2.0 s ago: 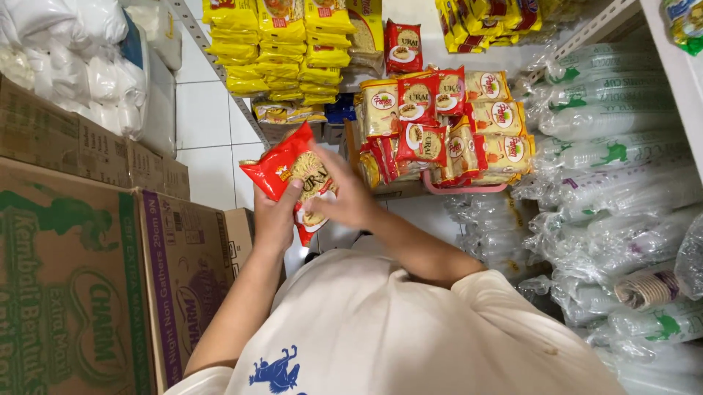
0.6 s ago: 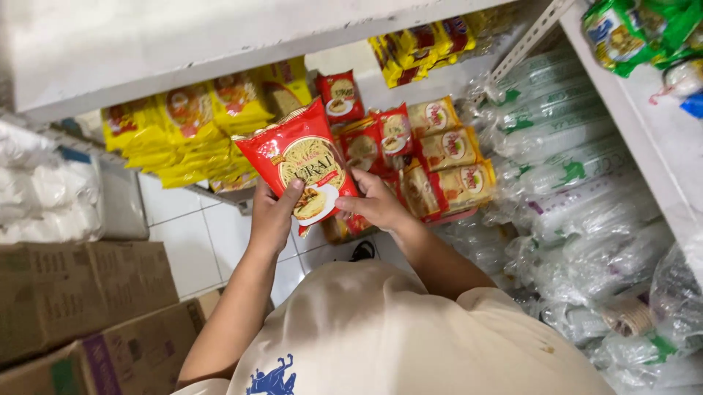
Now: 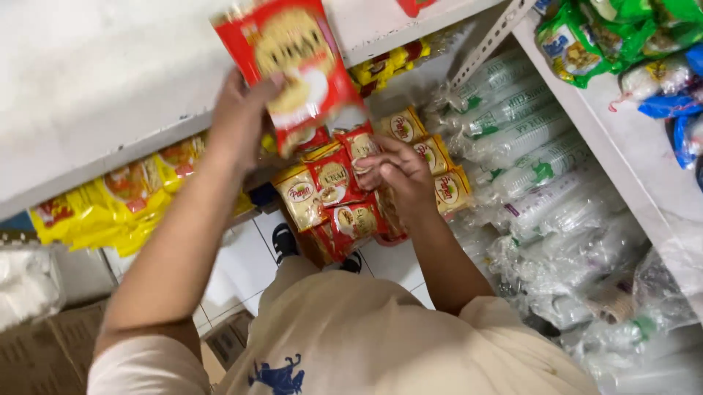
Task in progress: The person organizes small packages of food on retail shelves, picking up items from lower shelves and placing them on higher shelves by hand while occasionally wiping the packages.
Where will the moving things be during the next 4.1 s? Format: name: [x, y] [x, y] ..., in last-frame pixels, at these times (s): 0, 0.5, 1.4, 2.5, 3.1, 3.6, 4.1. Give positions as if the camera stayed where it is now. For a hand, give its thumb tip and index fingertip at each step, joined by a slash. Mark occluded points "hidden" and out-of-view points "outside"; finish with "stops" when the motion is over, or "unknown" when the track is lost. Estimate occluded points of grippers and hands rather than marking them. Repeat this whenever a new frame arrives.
red Urai noodle packet: [290, 64] outside outside outside outside outside hidden
left hand: [277, 75]/[265, 58] outside outside outside outside outside unknown
right hand: [381, 163]/[375, 134] [398, 167]/[399, 152] outside outside outside outside [418, 159]/[411, 145]

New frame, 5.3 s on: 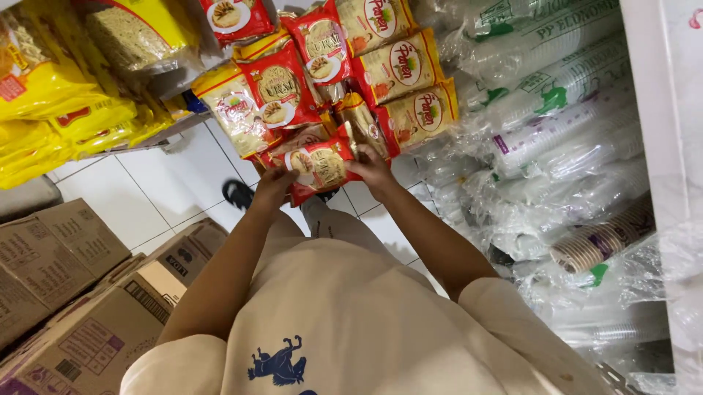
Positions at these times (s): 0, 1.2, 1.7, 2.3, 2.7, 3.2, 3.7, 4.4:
red Urai noodle packet: [320, 166] [69, 338] outside outside outside outside [37, 386] [125, 299]
left hand: [295, 169]/[293, 169] [21, 356]/[30, 348] outside outside outside outside [65, 386]/[88, 305] [146, 304]/[173, 231]
right hand: [347, 160]/[350, 148] [121, 299]/[110, 283] [12, 366]/outside outside outside outside outside outside/[95, 352]

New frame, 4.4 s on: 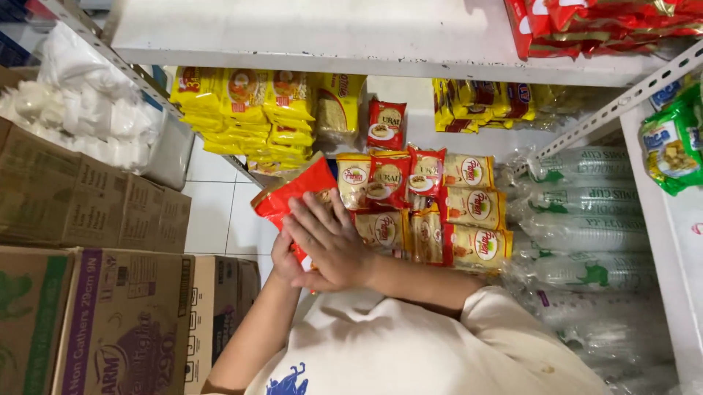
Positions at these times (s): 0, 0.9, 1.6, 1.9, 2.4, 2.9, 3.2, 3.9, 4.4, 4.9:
red Urai noodle packet: [299, 208] [338, 186] [352, 186] [384, 172] [373, 134] [448, 73] [473, 30] [481, 8] hidden hidden
left hand: [282, 230]/[308, 204] [391, 250]/[368, 189] [372, 220]/[347, 162] [350, 194]/[334, 155] [367, 134]/[369, 121] [439, 59]/[432, 66] [464, 13]/[457, 23] [413, 67]/[419, 62] [365, 177]/[364, 178] [383, 183]/[380, 179]
right hand: [294, 279]/[291, 216] [376, 193]/[344, 174] [382, 193]/[357, 163] [397, 181]/[384, 148] [387, 180]/[420, 131] [485, 123]/[482, 114] [509, 71]/[508, 63] [488, 126]/[494, 112] [407, 196]/[407, 192] [400, 182]/[400, 183]

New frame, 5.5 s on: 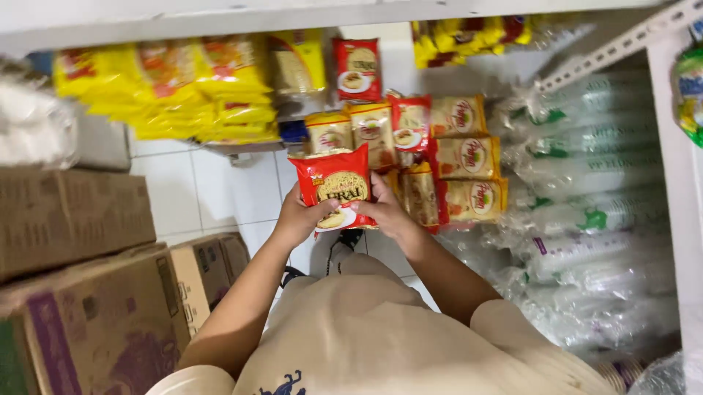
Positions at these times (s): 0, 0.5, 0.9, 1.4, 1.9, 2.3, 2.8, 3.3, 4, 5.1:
red Urai noodle packet: [337, 191] outside outside outside outside outside outside outside outside [487, 158]
left hand: [336, 201]/[329, 180] [182, 288]/[192, 274] [98, 350]/[132, 331] [41, 367]/[105, 331] [92, 360]/[144, 332] [64, 371]/[128, 326] [67, 352]/[123, 313] [75, 341]/[115, 283] [168, 260]/[178, 246] [365, 93]/[372, 95]
right hand: [353, 202]/[353, 172] [224, 294]/[220, 272] [183, 316]/[172, 311] [182, 363]/[181, 320] outside/[129, 357] outside outside [133, 394]/[138, 309] [257, 304]/[255, 244] [462, 165]/[394, 152]

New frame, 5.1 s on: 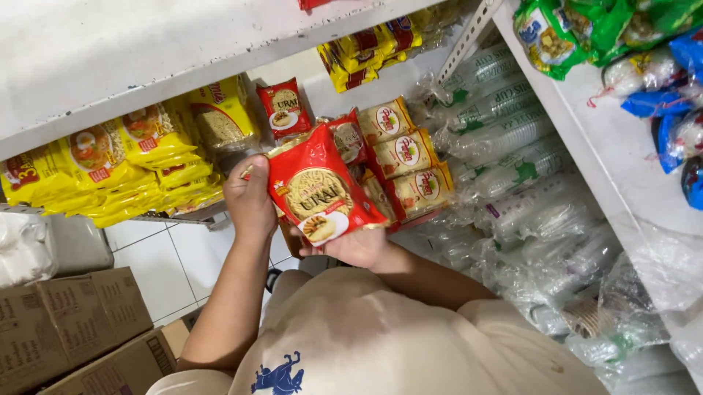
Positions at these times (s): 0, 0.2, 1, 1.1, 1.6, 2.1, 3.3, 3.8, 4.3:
red Urai noodle packet: [319, 192] [322, 159] outside outside outside hidden hidden hidden hidden
left hand: [262, 161]/[271, 159] [264, 126]/[273, 125] outside outside outside [280, 63]/[273, 35] [345, 137]/[340, 128] [346, 121]/[337, 116] [350, 124]/[348, 99]
right hand: [362, 186]/[306, 196] [399, 172]/[337, 159] outside outside outside [381, 121]/[373, 119] [355, 173]/[353, 163] [350, 157]/[346, 153] [382, 146]/[389, 133]

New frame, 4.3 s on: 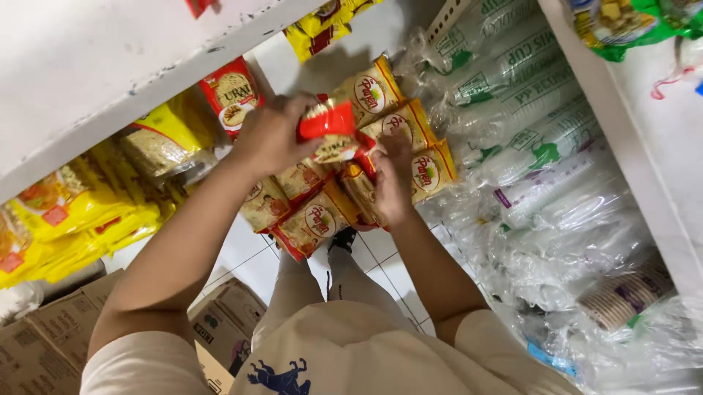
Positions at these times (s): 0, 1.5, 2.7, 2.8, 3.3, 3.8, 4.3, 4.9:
red Urai noodle packet: [332, 132] [269, 300] [217, 291] [222, 289] [183, 310] outside outside outside
left hand: [319, 144]/[311, 104] [261, 319]/[246, 269] [197, 308]/[198, 269] [196, 306]/[202, 268] [160, 343]/[162, 299] outside outside outside
right hand: [372, 157]/[382, 132] [304, 251]/[296, 240] [289, 311]/[283, 314] [289, 312]/[286, 314] [255, 332]/[256, 334] outside outside outside

